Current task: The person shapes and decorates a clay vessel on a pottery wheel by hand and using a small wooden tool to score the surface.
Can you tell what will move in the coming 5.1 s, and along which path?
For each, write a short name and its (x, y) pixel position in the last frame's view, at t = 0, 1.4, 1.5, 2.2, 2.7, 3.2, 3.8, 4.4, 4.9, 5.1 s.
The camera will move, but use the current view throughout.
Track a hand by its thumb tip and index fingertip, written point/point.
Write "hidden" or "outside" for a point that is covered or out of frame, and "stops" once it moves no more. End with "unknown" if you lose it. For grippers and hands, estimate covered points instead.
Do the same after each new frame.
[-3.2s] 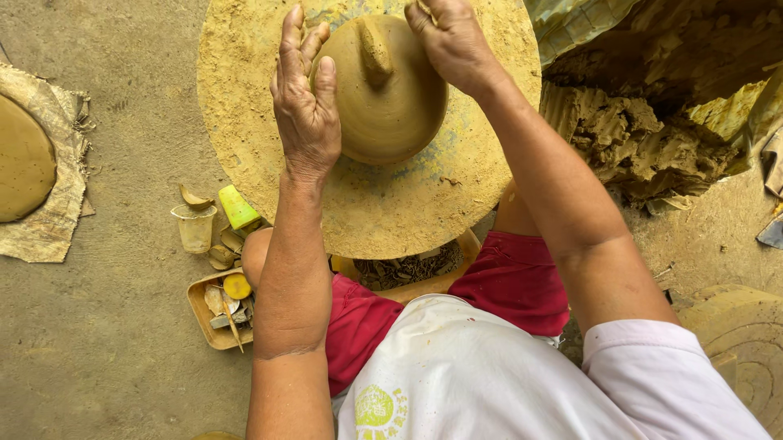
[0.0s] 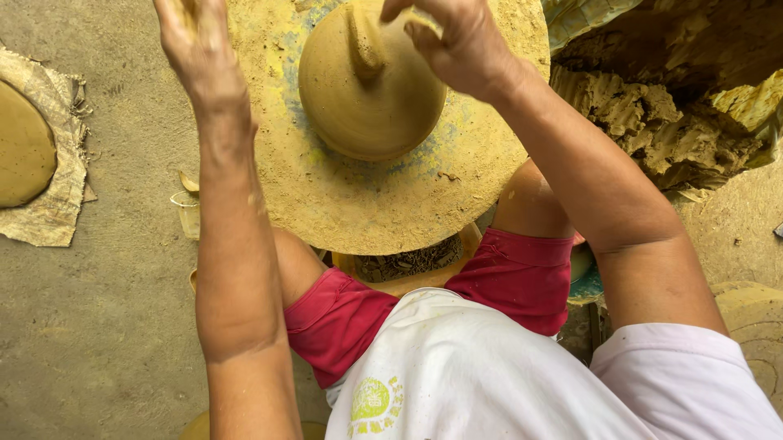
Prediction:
left hand: outside (340, 65)/outside (328, 54)/outside (332, 68)/outside (316, 55)/outside (342, 86)/(319, 11) (418, 227)/(380, 178) (410, 227)/(389, 192) (379, 75)/(336, 1) (375, 69)/(347, 5)
right hand: (416, 29)/(385, 14) (398, 22)/(379, 1) (391, 17)/(375, 9) (385, 5)/(372, 4) (370, 1)/(380, 16) (414, 23)/(392, 20) (396, 87)/(400, 61) (366, 62)/(370, 20) (398, 42)/(389, 7) (394, 44)/(386, 8)

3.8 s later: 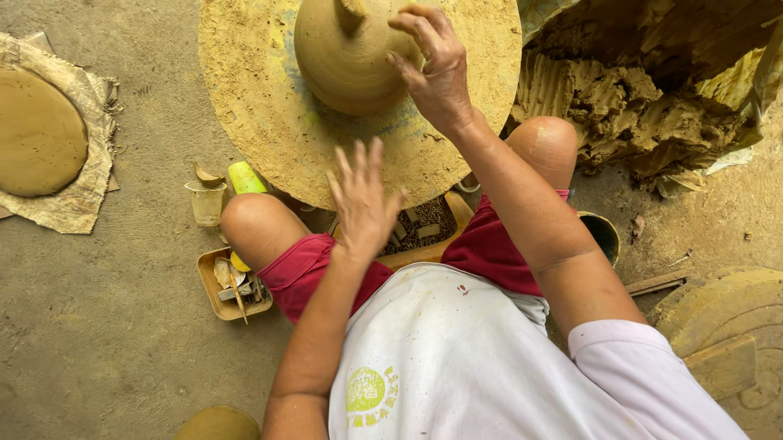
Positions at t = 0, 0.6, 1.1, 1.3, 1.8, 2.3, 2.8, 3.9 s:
round clay vessel with handle: (358, 48) (356, 43) (357, 37) (352, 38) (349, 38) (349, 37) (350, 37) (341, 39)
left hand: (408, 188)/(372, 139) (400, 187)/(380, 154) (369, 39)/outside (364, 32)/outside (363, 22)/outside (362, 16)/outside (354, 22)/outside (335, 65)/(293, 7)
right hand: (384, 50)/(387, 24) (357, 27)/outside (385, 6)/outside (380, 7)/outside (372, 12)/outside (370, 14)/outside (368, 16)/outside (368, 38)/outside

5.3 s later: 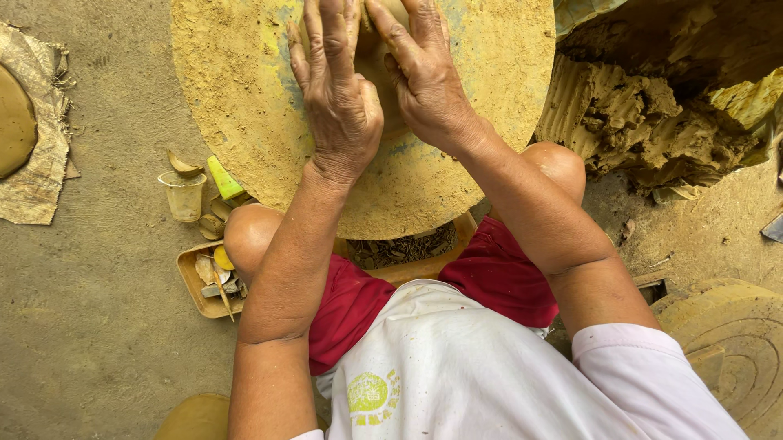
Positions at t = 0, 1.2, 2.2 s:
left hand: (348, 75)/(334, 7) (352, 89)/(305, 26) (354, 76)/(344, 15)
right hand: (388, 55)/(370, 3) (404, 62)/(384, 16) (395, 60)/(373, 21)

